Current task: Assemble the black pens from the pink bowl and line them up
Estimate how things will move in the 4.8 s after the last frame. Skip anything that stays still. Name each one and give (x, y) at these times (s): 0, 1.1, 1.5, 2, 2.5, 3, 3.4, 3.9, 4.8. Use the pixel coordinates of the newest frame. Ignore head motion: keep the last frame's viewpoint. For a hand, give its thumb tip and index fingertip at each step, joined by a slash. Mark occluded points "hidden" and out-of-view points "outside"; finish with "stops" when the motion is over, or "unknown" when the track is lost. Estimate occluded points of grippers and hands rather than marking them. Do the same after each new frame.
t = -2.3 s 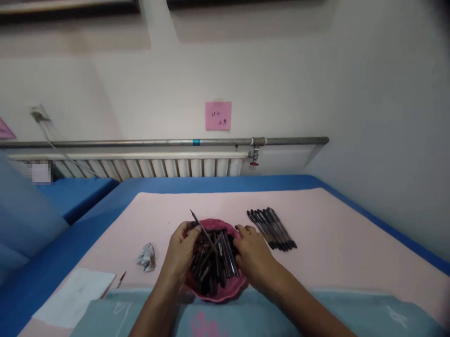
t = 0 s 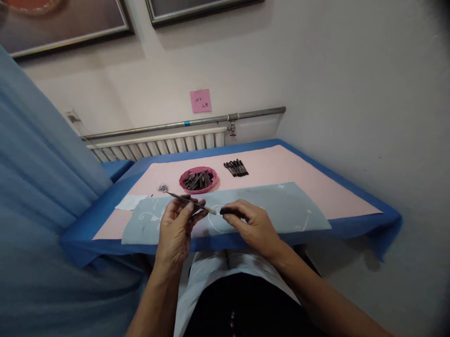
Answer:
black pen: (191, 202) (198, 208) (199, 211) (199, 213) (199, 214) (199, 215) (200, 214) (189, 200) (187, 202)
black pen cap: (227, 212) (231, 215) (229, 217) (227, 219) (225, 222) (226, 222) (224, 223) (247, 192) (262, 189)
left hand: (195, 202)/(190, 198) (200, 206)/(197, 204) (204, 210)/(203, 209) (203, 212)/(202, 210) (204, 214)/(202, 211) (204, 214)/(203, 213) (204, 212)/(203, 212) (190, 194)/(191, 196) (189, 199)/(188, 199)
right hand: (227, 214)/(220, 212) (227, 219)/(223, 216) (226, 220)/(222, 220) (223, 225)/(219, 220) (223, 225)/(218, 223) (224, 226)/(221, 226) (223, 225)/(220, 224) (243, 192)/(242, 192) (258, 191)/(261, 188)

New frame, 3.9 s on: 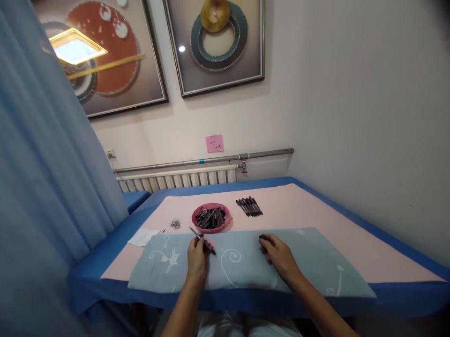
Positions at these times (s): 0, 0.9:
black pen cap: (264, 238) (281, 236)
right hand: (260, 238)/(258, 237) (276, 238)/(279, 235)

